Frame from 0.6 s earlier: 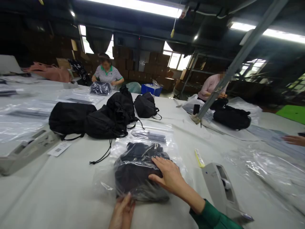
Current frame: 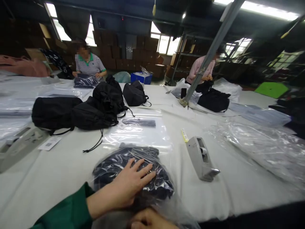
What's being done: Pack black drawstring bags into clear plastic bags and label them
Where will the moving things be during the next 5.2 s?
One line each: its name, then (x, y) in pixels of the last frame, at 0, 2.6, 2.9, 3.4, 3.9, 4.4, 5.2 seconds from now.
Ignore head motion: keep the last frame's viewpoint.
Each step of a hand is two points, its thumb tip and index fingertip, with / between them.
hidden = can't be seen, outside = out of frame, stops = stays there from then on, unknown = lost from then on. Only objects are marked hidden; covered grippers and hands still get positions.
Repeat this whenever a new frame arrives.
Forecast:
black bag in clear plastic bag: (133, 178) (143, 160) (137, 165) stops
yellow barcode label strip: (184, 136) (170, 120) (154, 122) (139, 136) (136, 135) (136, 134) (139, 138)
left hand: (133, 187)/(157, 169) (126, 155)/(128, 146) (142, 123)/(147, 127) (138, 124)/(131, 115) (138, 128)/(138, 129) (137, 129)/(136, 133) (136, 139)/(134, 143)

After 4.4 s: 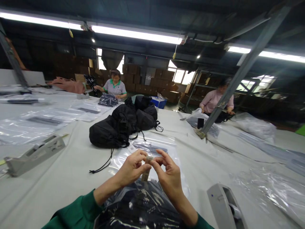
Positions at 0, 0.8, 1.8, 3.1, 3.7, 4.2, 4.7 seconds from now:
black bag in clear plastic bag: (139, 207) (139, 207) (139, 207) (145, 226) (142, 226) (141, 218) (140, 217)
yellow barcode label strip: (147, 168) (149, 173) (148, 177) (198, 196) stops
white barcode sticker: hidden hidden (193, 176) (160, 190) (144, 188) (144, 190) (145, 192)
left hand: (151, 163)/(148, 168) (148, 176)/(144, 180) (166, 167)/(154, 171) (141, 212)/(147, 197) (141, 217)/(140, 202) (141, 212)/(139, 203) (138, 206)/(139, 204)
right hand: (152, 160)/(155, 150) (152, 164)/(151, 167) (197, 175)/(198, 180) (163, 188)/(163, 191) (146, 183)/(151, 191) (145, 185)/(150, 193) (146, 187)/(151, 195)

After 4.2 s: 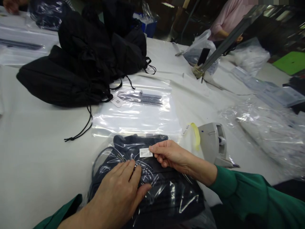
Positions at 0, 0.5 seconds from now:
left hand: (148, 183)/(142, 167) (142, 176)/(142, 167)

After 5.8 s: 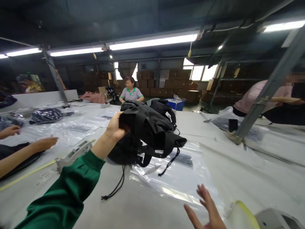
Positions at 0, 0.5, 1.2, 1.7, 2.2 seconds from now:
black drawstring bag: (146, 150) outside outside outside outside

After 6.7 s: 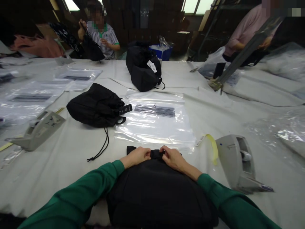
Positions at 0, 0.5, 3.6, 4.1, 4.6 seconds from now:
black drawstring bag: (160, 191) (158, 174) hidden hidden hidden
left hand: (150, 158)/(150, 159) (126, 124)/(128, 116) (107, 131)/(108, 122) unknown
right hand: (165, 157)/(161, 155) (184, 151)/(180, 148) unknown

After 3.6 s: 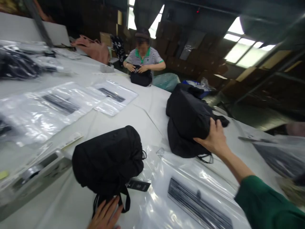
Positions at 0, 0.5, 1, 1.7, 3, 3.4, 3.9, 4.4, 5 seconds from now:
black drawstring bag: hidden hidden hidden (145, 122) (126, 117) (132, 117) (129, 118) (122, 132) (122, 132)
black drawstring bag: (183, 141) (183, 141) (183, 141) (170, 135) (151, 127) stops

